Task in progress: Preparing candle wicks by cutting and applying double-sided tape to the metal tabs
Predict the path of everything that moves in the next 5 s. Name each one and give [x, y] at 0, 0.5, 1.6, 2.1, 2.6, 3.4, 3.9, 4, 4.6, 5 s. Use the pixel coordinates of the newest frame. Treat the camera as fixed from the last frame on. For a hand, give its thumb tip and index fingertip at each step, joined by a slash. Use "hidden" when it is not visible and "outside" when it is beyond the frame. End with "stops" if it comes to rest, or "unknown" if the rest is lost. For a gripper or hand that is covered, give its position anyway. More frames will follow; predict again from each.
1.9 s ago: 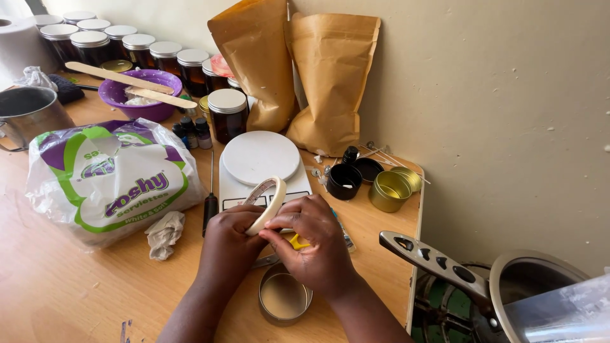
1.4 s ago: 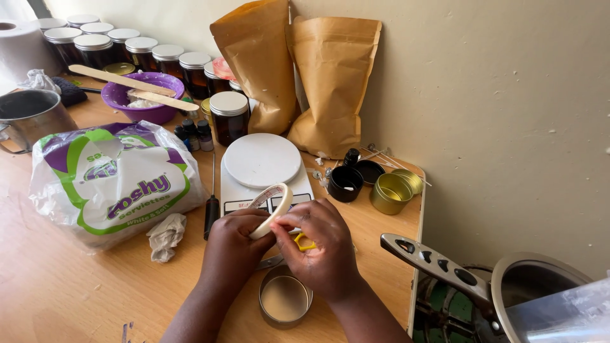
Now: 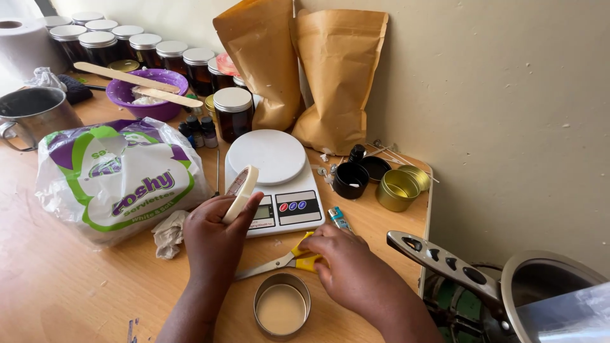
roll of white double-sided tape: [240, 194] [214, 190] [224, 193] [239, 190] [251, 190] [258, 195] stops
yellow-handled scissors: [288, 259] [311, 249] [334, 251] [291, 219] [288, 212] stops
left hand: [260, 196]/[248, 217] [224, 186]/[225, 203] [228, 198]/[235, 215] [245, 201]/[240, 197] [253, 198]/[248, 187] [261, 201]/[257, 193] stops
right hand: [318, 264]/[299, 252] [340, 263]/[332, 249] [344, 286]/[342, 258] [293, 261]/[306, 208] [292, 255]/[303, 206] [291, 250]/[301, 208] stops

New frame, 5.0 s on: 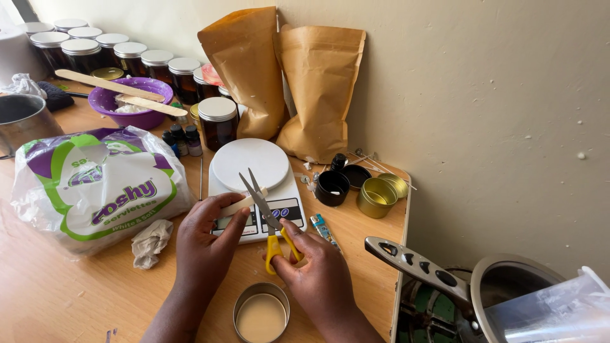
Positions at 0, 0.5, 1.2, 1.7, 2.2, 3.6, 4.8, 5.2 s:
roll of white double-sided tape: [242, 203] [247, 205] [253, 240] stops
yellow-handled scissors: [271, 220] [286, 215] [278, 227] [280, 228] [277, 233] [297, 221] stops
round open metal tin: [261, 314] [261, 314] [261, 314] [261, 314] [261, 314] [276, 299] [369, 117] [343, 170]
left hand: [246, 211]/[243, 199] [249, 224]/[252, 211] [214, 276]/[223, 267] [210, 301]/[207, 262] [215, 310]/[211, 274] [231, 331]/[237, 285] unknown
right hand: [278, 256]/[283, 218] [284, 252]/[292, 216] [292, 255]/[290, 244] [293, 254]/[290, 239] [297, 256]/[295, 232] [273, 282]/[277, 249] [325, 151]/[372, 98] [297, 200]/[350, 141]

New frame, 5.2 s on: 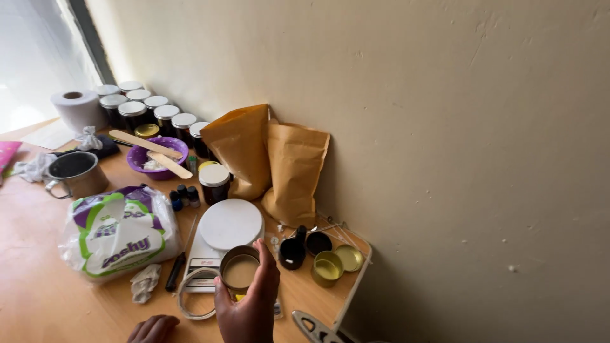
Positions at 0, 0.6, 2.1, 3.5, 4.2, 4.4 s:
roll of white double-sided tape: [201, 293] [201, 293] [201, 293] [201, 293] [206, 286] [207, 282]
round open metal tin: [241, 270] outside outside outside outside outside
left hand: [173, 327]/[178, 321] [210, 297]/[199, 290] [187, 321]/[194, 321] outside [203, 271]/[200, 292] [196, 260]/[189, 282]
right hand: [219, 278]/[260, 243] [212, 326]/[251, 285] outside/[250, 316] outside/[255, 302] outside/[238, 292] [205, 339]/[233, 292]

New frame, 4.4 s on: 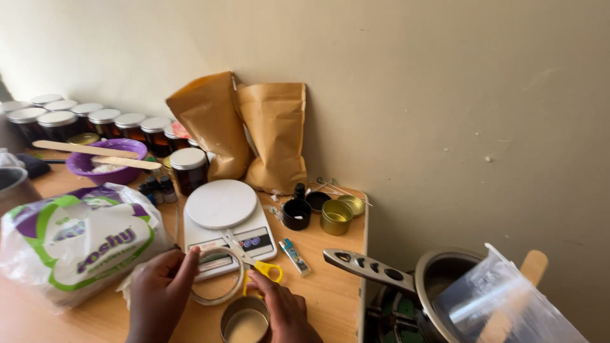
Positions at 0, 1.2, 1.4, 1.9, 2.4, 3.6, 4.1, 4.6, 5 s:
roll of white double-sided tape: [215, 275] [224, 244] [231, 246] [246, 246] [243, 244] [235, 248] [233, 251] [228, 250] [240, 252]
left hand: [196, 250]/[193, 281] [214, 274]/[220, 269] [238, 282]/[237, 266] [229, 278]/[238, 262] [234, 275]/[237, 266] [233, 278]/[232, 272] [233, 281]/[235, 281] [230, 278]/[233, 269] [231, 276]/[231, 263]
right hand: [237, 332]/[254, 271] [234, 267]/[249, 231] [230, 276]/[235, 259] [241, 262]/[241, 270] [237, 266]/[238, 265] [236, 278]/[237, 266] [235, 275]/[236, 265] [238, 272]/[236, 259] [235, 275]/[240, 263]

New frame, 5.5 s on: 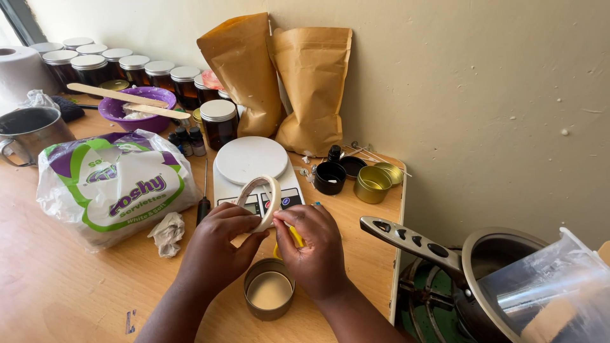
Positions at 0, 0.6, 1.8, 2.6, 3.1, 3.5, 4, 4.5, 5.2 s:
roll of white double-sided tape: [259, 204] [264, 207] [270, 223] [260, 234] [254, 247] [233, 283] [227, 269] [229, 253] [224, 216]
yellow-handled scissors: [284, 229] [284, 229] [284, 229] [284, 229] [284, 229] [284, 229] [285, 220] [297, 218] [292, 254]
left hand: [267, 233]/[266, 230] [264, 237]/[263, 235] [267, 240]/[274, 212] [244, 261]/[265, 231] [261, 257]/[278, 245] [268, 217]/[264, 237] [244, 202]/[260, 208] [222, 198]/[237, 191] [216, 183]/[223, 172]
right hand: [277, 220]/[275, 215] [292, 217]/[292, 220] [292, 214]/[290, 217] [307, 205]/[303, 210] [306, 205]/[301, 208] [296, 210]/[297, 204] [290, 249]/[306, 229] [295, 243]/[298, 214] [328, 286]/[301, 246]

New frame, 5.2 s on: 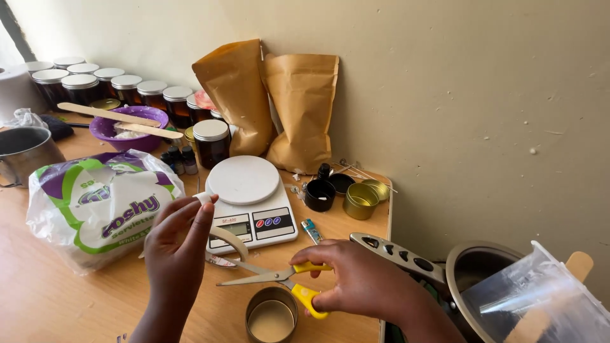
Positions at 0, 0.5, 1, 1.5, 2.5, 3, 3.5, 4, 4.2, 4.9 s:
roll of white double-sided tape: [223, 247] [224, 256] [237, 278] [222, 289] [211, 292] [227, 307] [227, 307] [237, 314] [249, 277] [271, 242]
yellow-handled scissors: [284, 277] [289, 259] [284, 244] [269, 249] [265, 250] [265, 229] [275, 213] [271, 220] stops
small piece of white tape: hidden hidden hidden hidden [219, 223] [185, 203] [199, 199] [203, 200] [200, 201] [266, 241]
left hand: [209, 205]/[215, 194] [203, 205]/[215, 206] [217, 214]/[226, 213] [220, 216]/[228, 215] [220, 214]/[224, 213] [181, 203]/[186, 202] [199, 206]/[203, 201] [205, 209]/[203, 208] [200, 208]/[200, 207] [258, 247]/[259, 246]
right hand: [317, 305]/[291, 266] [321, 291]/[298, 248] [319, 264]/[287, 235] [302, 264]/[270, 245] [300, 262]/[267, 249] [284, 254]/[291, 232] [295, 234]/[292, 233] [239, 296]/[243, 278] [255, 247]/[256, 242] [273, 240]/[271, 225]

